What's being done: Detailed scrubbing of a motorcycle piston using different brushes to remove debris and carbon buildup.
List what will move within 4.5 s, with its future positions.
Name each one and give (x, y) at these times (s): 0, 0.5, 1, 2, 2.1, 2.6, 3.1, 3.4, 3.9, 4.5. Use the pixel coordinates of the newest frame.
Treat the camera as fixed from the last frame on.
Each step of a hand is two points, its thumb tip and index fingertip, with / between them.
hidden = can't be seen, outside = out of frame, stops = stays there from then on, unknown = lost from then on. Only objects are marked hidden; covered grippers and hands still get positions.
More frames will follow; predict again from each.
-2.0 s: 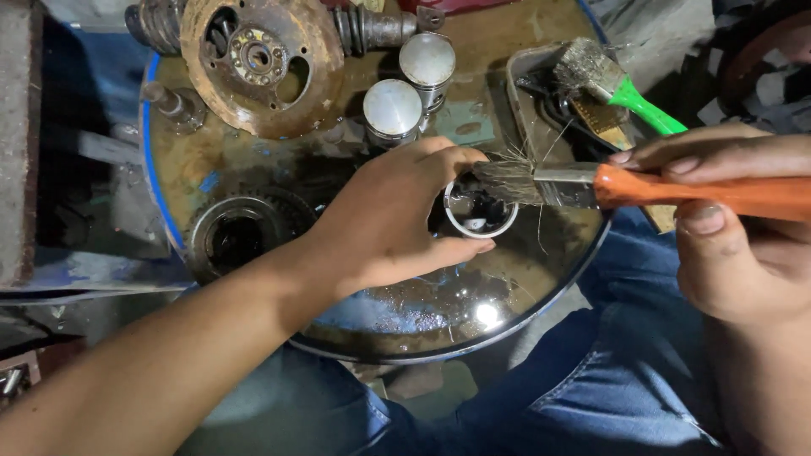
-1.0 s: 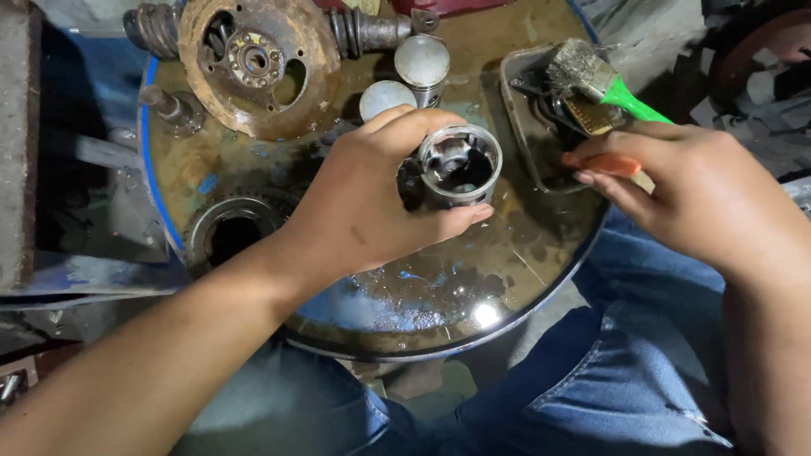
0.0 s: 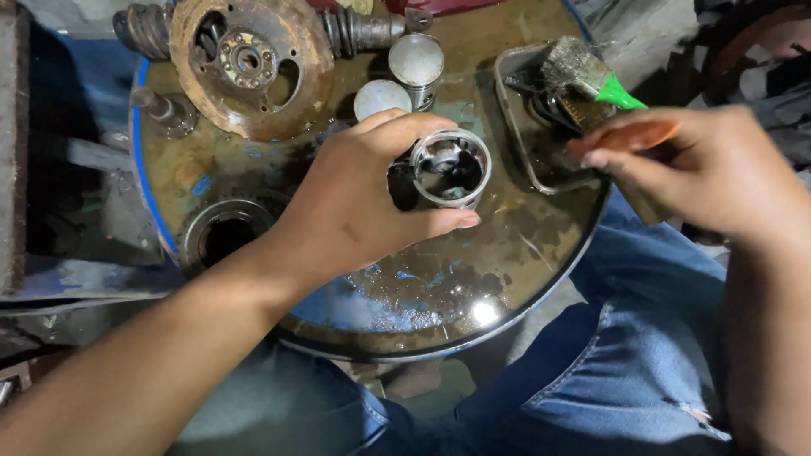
metal piston: (446, 170) (446, 189) (457, 199) (453, 196) (453, 195) (449, 190) (456, 198) (454, 196) (452, 193) (450, 185)
orange-handled paintbrush: (606, 143) (662, 88) (631, 133) (600, 162) (588, 161) (585, 164) (587, 163) (598, 161) (612, 159) (577, 162)
left hand: (475, 220)/(463, 141) (467, 238)/(460, 165) (477, 244)/(464, 157) (465, 233)/(461, 139) (465, 235)/(461, 138) (468, 227)/(463, 154) (465, 239)/(472, 154) (461, 232)/(474, 149) (458, 229)/(470, 147) (464, 227)/(464, 148)
right hand: (598, 164)/(588, 150) (697, 58)/(674, 65) (701, 121)/(689, 93) (669, 173)/(655, 135) (641, 166)/(632, 138) (633, 168)/(622, 141) (636, 169)/(623, 143) (658, 172)/(650, 141) (686, 169)/(668, 132) (616, 166)/(611, 141)

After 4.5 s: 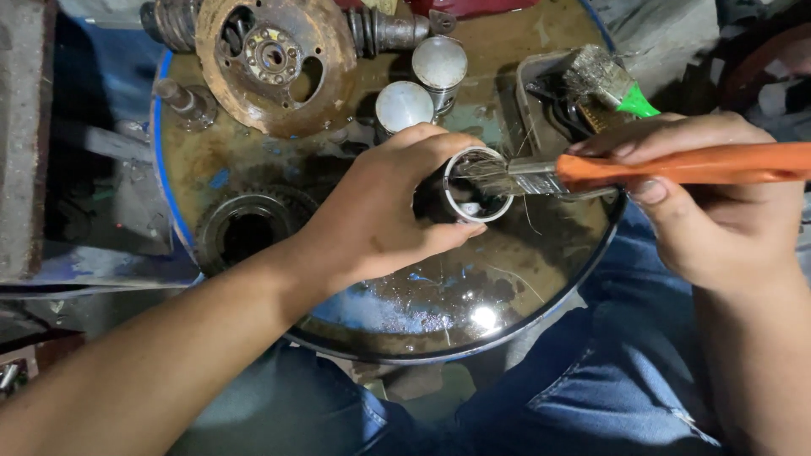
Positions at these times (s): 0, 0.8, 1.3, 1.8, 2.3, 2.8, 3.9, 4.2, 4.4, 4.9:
metal piston: (469, 189) (454, 172) (459, 173) (476, 178) (483, 191) (482, 201) (464, 173) (453, 168) (453, 166) (458, 171)
orange-handled paintbrush: (601, 171) (579, 208) (593, 201) (700, 95) (705, 100) (690, 141) (671, 129) (601, 184) (584, 192) (576, 199)
left hand: (481, 231)/(485, 152) (468, 216)/(471, 137) (470, 220)/(475, 137) (488, 227)/(494, 154) (499, 240)/(486, 190) (491, 246)/(488, 173) (480, 224)/(478, 137) (468, 218)/(465, 135) (469, 216)/(466, 131) (472, 221)/(471, 137)
right hand: (641, 177)/(636, 152) (582, 231)/(568, 203) (586, 218)/(574, 200) (743, 80)/(716, 76) (772, 77)/(747, 75) (810, 144)/(788, 97) (738, 127)/(733, 104) (601, 220)/(591, 189) (589, 220)/(577, 203) (586, 229)/(562, 201)

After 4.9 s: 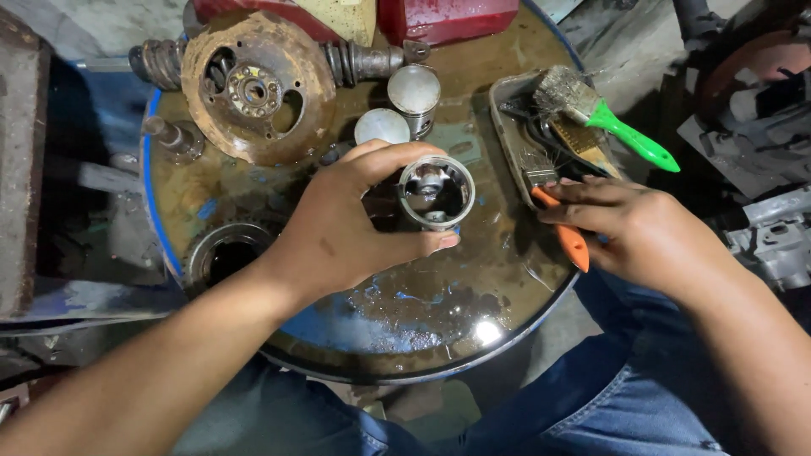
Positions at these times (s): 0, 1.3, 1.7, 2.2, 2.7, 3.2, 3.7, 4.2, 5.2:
metal piston: (433, 194) (463, 197) (454, 212) (463, 230) (465, 237) (460, 232) (457, 234) (454, 233) (450, 232)
orange-handled paintbrush: (555, 213) (642, 291) (632, 237) (642, 229) (630, 227) (635, 232) (610, 232) (590, 234) (573, 226)
left hand: (449, 241)/(444, 161) (479, 246)/(479, 169) (469, 256)/(471, 185) (472, 277)/(480, 207) (472, 286)/(479, 235) (468, 279)/(479, 209) (468, 277)/(480, 199) (467, 279)/(478, 198) (463, 278)/(468, 189)
right hand: (567, 241)/(542, 216) (640, 346)/(661, 342) (685, 286)/(705, 247) (718, 260)/(725, 213) (716, 253)/(720, 203) (735, 268)/(737, 216) (664, 257)/(679, 213) (609, 243)/(611, 207) (586, 236)/(615, 189)

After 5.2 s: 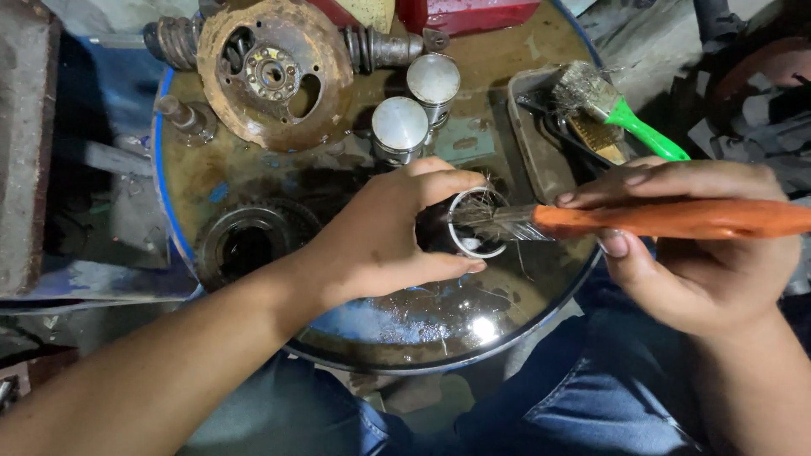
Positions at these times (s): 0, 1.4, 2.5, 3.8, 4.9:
orange-handled paintbrush: (596, 222) (544, 222) (531, 225) (558, 222) (524, 221)
left hand: (479, 271)/(486, 181) (488, 279)/(499, 196) (486, 280)/(462, 236) (484, 283)/(476, 213) (484, 283)/(473, 230)
right hand: (609, 231)/(642, 185) (542, 234)/(543, 217) (529, 244)/(536, 214) (555, 238)/(565, 221) (524, 239)/(531, 212)

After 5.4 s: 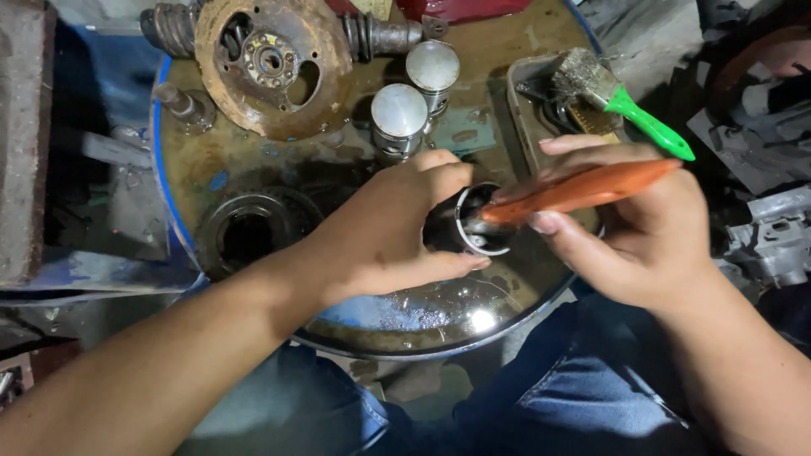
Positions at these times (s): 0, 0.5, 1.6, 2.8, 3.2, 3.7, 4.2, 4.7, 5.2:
metal piston: (469, 222) (471, 221) (465, 217) (465, 217) (466, 219) (464, 220) (464, 217) (462, 211) (459, 206)
orange-handled paintbrush: (542, 200) (555, 201) (538, 195) (529, 207) (523, 210) (533, 201) (538, 192) (550, 191) (535, 212)
left hand: (483, 268)/(481, 209) (484, 266)/(476, 212) (479, 263)/(479, 179) (475, 259)/(480, 171) (478, 261)/(487, 183) (476, 262)/(480, 181) (472, 258)/(480, 171) (473, 252)/(476, 163) (475, 252)/(486, 170)
right hand: (534, 215)/(540, 204) (545, 218)/(543, 201) (533, 209)/(542, 188) (515, 228)/(516, 215) (511, 231)/(504, 219) (521, 218)/(511, 190) (532, 205)/(525, 183) (544, 205)/(534, 186) (527, 225)/(515, 217)

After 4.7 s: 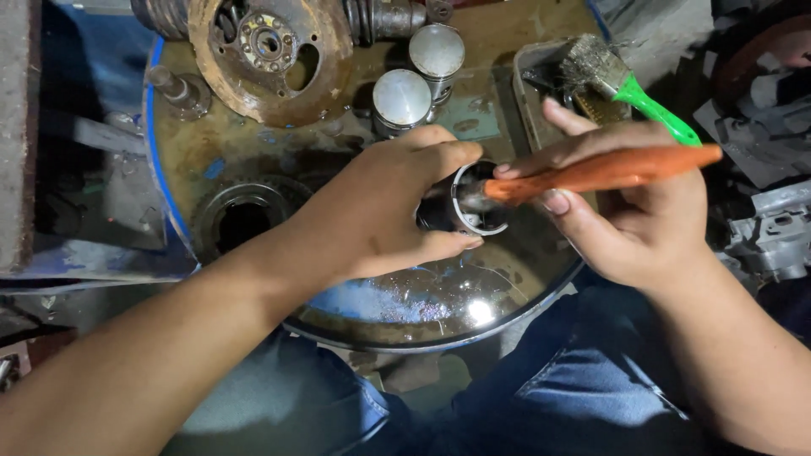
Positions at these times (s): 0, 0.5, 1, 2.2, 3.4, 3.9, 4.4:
orange-handled paintbrush: (558, 181) (541, 202) (527, 201) (535, 200) (555, 178) (526, 197) (523, 198)
left hand: (476, 244)/(480, 151) (479, 243)/(491, 159) (475, 240)/(484, 158) (473, 236)/(489, 158) (472, 239)/(477, 146) (469, 237)/(475, 170) (468, 242)/(478, 150)
right hand: (551, 195)/(540, 175) (534, 216)/(520, 207) (518, 214)/(517, 184) (524, 219)/(517, 189) (543, 182)/(544, 181) (520, 207)/(524, 182) (516, 207)/(515, 182)

